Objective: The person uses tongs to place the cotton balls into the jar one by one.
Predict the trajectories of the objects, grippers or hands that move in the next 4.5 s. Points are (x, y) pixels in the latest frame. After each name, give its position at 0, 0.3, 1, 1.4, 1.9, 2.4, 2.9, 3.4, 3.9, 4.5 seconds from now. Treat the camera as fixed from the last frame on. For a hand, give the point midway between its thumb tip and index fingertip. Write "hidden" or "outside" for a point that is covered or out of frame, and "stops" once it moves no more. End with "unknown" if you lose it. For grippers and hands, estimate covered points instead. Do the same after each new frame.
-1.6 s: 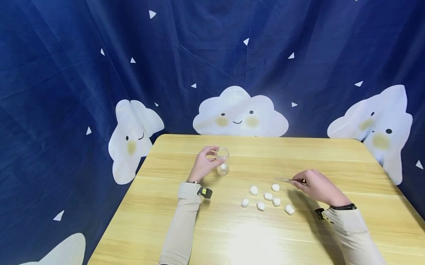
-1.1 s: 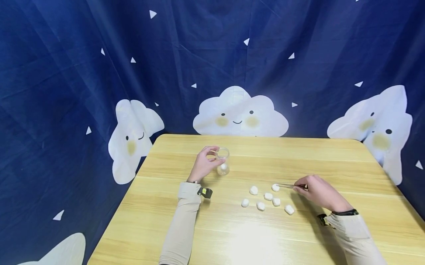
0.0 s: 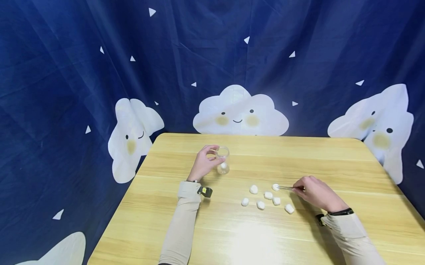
metal tweezers: (290, 188) (289, 188) (289, 187) (289, 185) (287, 182) (283, 176) (278, 168) (273, 163) (267, 157) (261, 151)
white cotton ball: (276, 187) (275, 187) (275, 187) (274, 185) (271, 182) (267, 176) (262, 169) (257, 163) (252, 158) (246, 152)
right hand: (293, 194) (293, 194) (292, 193) (292, 189) (289, 186) (285, 180) (280, 173) (276, 167) (270, 161) (264, 156)

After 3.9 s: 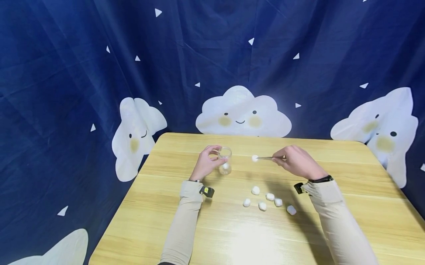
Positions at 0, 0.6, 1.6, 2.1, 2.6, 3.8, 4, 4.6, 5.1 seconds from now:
metal tweezers: (270, 158) (264, 152) (253, 147) (248, 149) (243, 150) (239, 151) stops
white cotton ball: (255, 158) (249, 153) (238, 148) (233, 150) (229, 151) (224, 153) (224, 153) hidden hidden
right hand: (273, 162) (267, 157) (256, 151) (250, 153) (245, 154) (239, 155) stops

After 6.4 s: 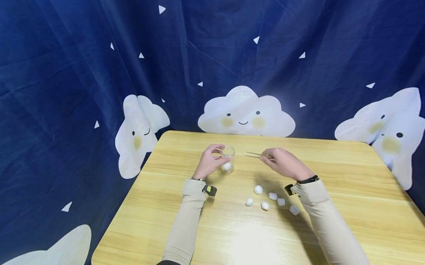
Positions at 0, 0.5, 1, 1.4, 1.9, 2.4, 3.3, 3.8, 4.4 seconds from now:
metal tweezers: (258, 155) (262, 163) (269, 169) (271, 173) (271, 180) (271, 183) (271, 186) (271, 185) (272, 182)
right hand: (261, 161) (264, 168) (271, 175) (278, 180) (277, 186) (279, 189) (276, 191) (279, 191) (280, 188)

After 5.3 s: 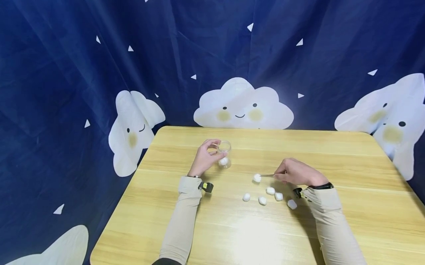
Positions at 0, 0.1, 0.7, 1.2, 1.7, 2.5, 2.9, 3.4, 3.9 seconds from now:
metal tweezers: (270, 175) (269, 175) (269, 175) (268, 172) (268, 170) (268, 164) (266, 159) (264, 154) (260, 148)
white cotton ball: (257, 178) (257, 178) (256, 177) (255, 174) (255, 172) (254, 165) (252, 160) (250, 155) (246, 149)
right hand: (279, 182) (279, 182) (279, 181) (275, 178) (275, 177) (273, 171) (271, 165) (268, 159) (267, 155)

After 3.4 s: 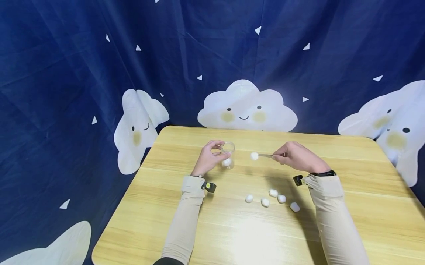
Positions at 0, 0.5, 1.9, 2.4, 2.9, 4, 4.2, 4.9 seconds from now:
metal tweezers: (268, 155) (264, 150) (246, 143) (243, 145) (244, 145) (251, 145) (255, 147) (267, 156)
white cotton ball: (254, 156) (250, 150) (232, 142) (229, 145) hidden hidden hidden hidden
right hand: (273, 161) (271, 157) (248, 147) (245, 149) (246, 150) (254, 152) (258, 153) (272, 164)

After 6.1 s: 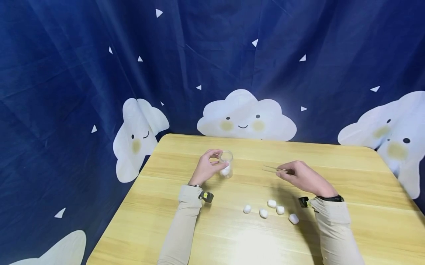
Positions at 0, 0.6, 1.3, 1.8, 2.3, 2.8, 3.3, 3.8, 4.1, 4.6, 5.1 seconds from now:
metal tweezers: (275, 170) (277, 177) (278, 186) (280, 192) (283, 196) (282, 201) (282, 201) (281, 200) (281, 197) (280, 193) (280, 186)
white cotton ball: (272, 204) (272, 204) (272, 204) (272, 204) (272, 204) (272, 204) (271, 204) (270, 202) (270, 200) (268, 195) (268, 187)
right hand: (276, 175) (279, 182) (281, 190) (284, 197) (288, 202) (287, 206) (290, 207) (290, 205) (290, 202) (288, 198) (288, 191)

